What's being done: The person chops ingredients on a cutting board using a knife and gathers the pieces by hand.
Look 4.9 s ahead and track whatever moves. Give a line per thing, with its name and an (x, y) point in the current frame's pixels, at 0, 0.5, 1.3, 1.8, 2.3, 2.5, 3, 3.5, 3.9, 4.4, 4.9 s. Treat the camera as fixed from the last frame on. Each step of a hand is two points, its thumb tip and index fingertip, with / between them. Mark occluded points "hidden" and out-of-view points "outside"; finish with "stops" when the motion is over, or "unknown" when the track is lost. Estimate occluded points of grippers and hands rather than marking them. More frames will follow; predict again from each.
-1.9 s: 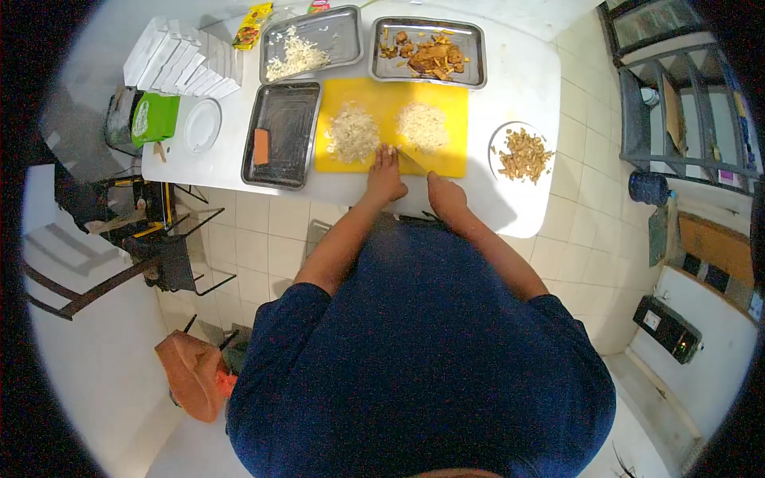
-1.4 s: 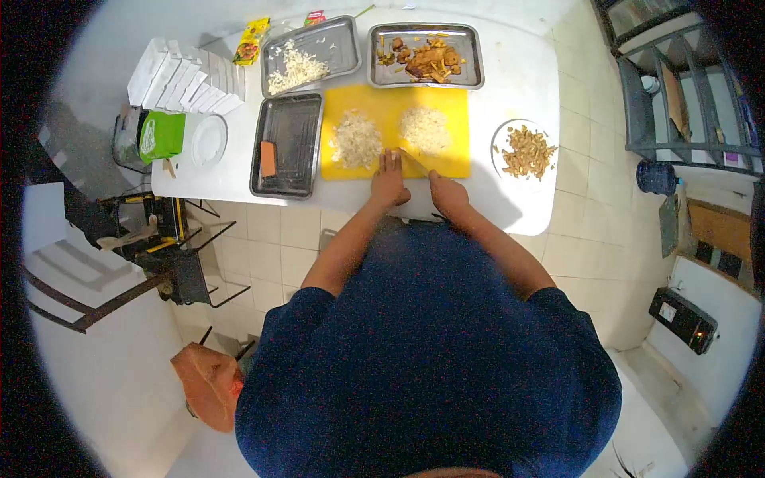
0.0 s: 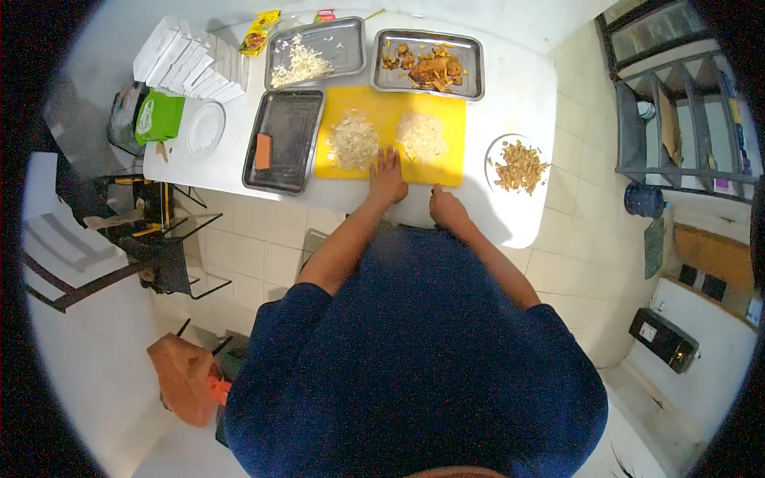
black-handled kitchen knife: (423, 174) (424, 171) (428, 174) (427, 178) (423, 176) (418, 168) (400, 145) (411, 150) (412, 148) (407, 137) (419, 156)
left hand: (402, 182)/(395, 151) (394, 156)/(392, 152) (402, 165)/(398, 162) (394, 158)/(390, 156) (389, 157)/(388, 153) (393, 159)/(388, 157) (392, 171)/(390, 167) (395, 174)/(392, 172) (374, 162)/(373, 158) (392, 164)/(396, 162) (377, 158)/(379, 155)
right hand: (433, 197)/(437, 194) (430, 189)/(436, 188) (434, 192)/(441, 190) (431, 192)/(439, 193) (429, 192)/(436, 191) (420, 187)/(428, 185) (394, 165)/(405, 164) (402, 174)/(409, 163) (404, 174)/(409, 165) (400, 162)/(407, 152) (422, 158)/(421, 170)

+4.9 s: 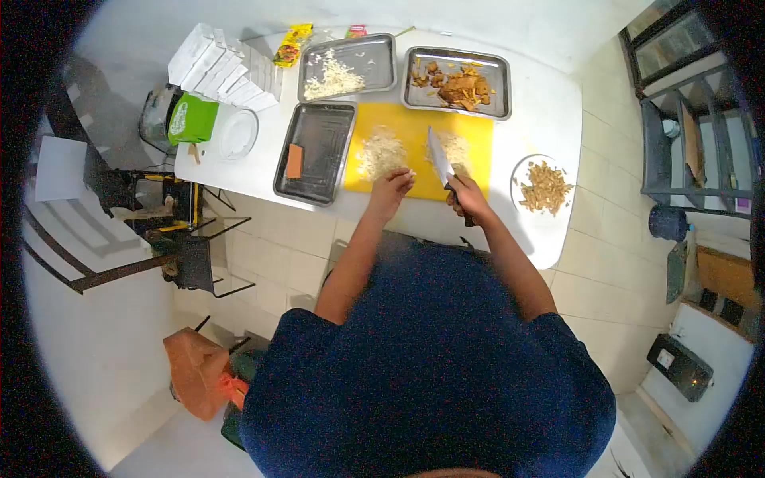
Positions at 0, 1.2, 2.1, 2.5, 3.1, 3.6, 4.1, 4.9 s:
black-handled kitchen knife: (446, 174) (450, 193) (460, 201) (455, 201) (448, 202) (449, 205) (442, 197) (440, 196)
left hand: (405, 174)/(407, 171) (417, 172)/(416, 166) (429, 177)/(419, 181) (421, 178)/(417, 178) (418, 193)/(422, 178) (434, 204)/(427, 187) (434, 210)/(428, 181) (448, 200)/(443, 193)
right hand: (449, 176)/(447, 188) (452, 205)/(453, 212) (468, 217)/(473, 209) (463, 221)/(465, 204) (459, 224)/(458, 205) (459, 225)/(455, 207) (452, 220)/(449, 203) (453, 219)/(448, 201)

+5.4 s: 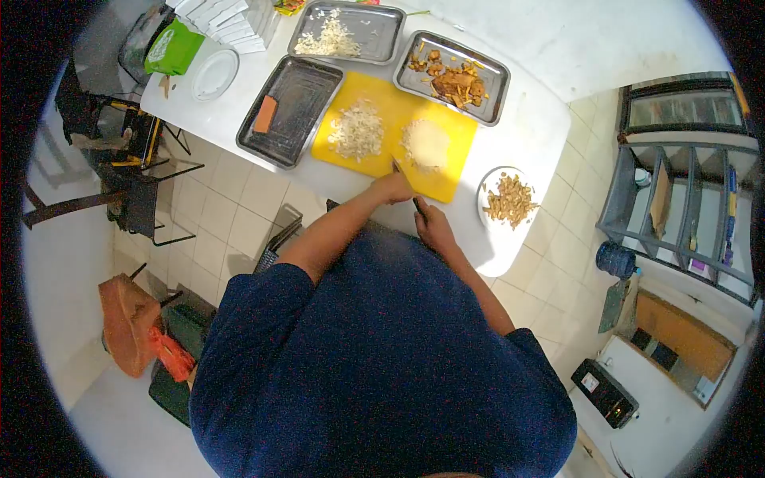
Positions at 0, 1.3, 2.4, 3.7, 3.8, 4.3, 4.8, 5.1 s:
left hand: (416, 191)/(414, 187) (403, 180)/(401, 185) (392, 166)/(394, 200) (380, 181)/(388, 161) (379, 185)/(388, 163) (382, 193)/(388, 162) stops

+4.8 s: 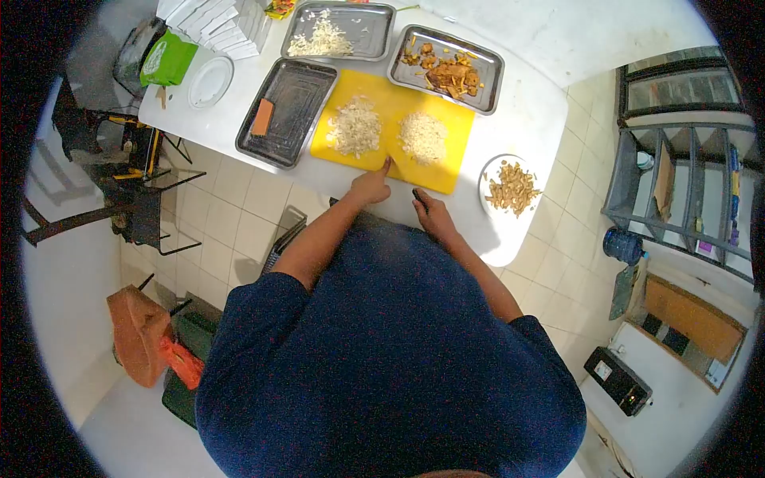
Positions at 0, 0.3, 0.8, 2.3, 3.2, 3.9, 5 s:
left hand: (383, 189)/(386, 155) (382, 190)/(386, 155) (381, 189)/(388, 156) (381, 161)/(384, 157) (393, 157)/(393, 155) (388, 174)/(394, 153) (385, 178)/(392, 154)

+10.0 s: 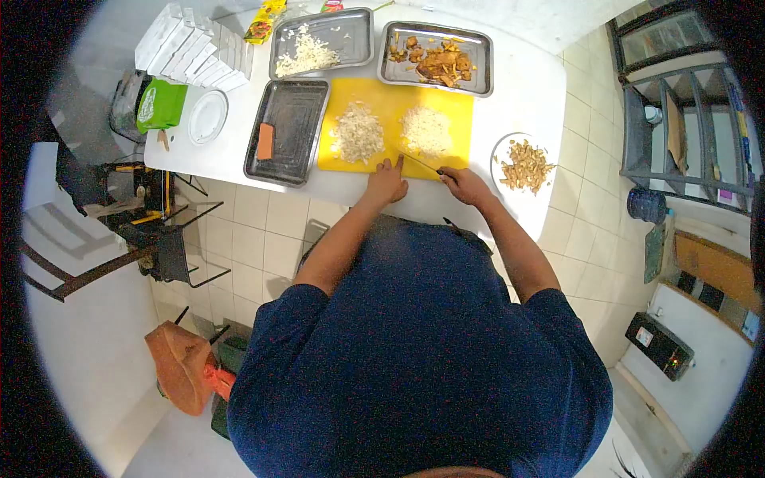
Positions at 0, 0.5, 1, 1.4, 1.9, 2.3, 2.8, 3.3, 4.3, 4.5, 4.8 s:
black-handled kitchen knife: (434, 170) (434, 168) (431, 167) (433, 168) (432, 177) (432, 181) (426, 182) (423, 182) (418, 180) (432, 170) (439, 171)
left hand: (403, 184)/(399, 157) (405, 185)/(399, 155) (402, 187)/(398, 155) (400, 186)/(399, 156) (397, 160)/(396, 154) (401, 163)/(396, 161) (399, 176)/(396, 157) (398, 179)/(397, 156) (403, 185)/(396, 156) (403, 186)/(396, 157) (416, 171)/(408, 149)
right hand: (442, 178)/(441, 171) (445, 176)/(444, 170) (442, 176)/(441, 171) (444, 177)/(443, 172) (443, 189)/(448, 188) (440, 195)/(446, 190) (433, 197)/(437, 192) (430, 197)/(433, 194) (425, 192)/(427, 187) (434, 182)/(436, 178) (444, 184)/(448, 182)

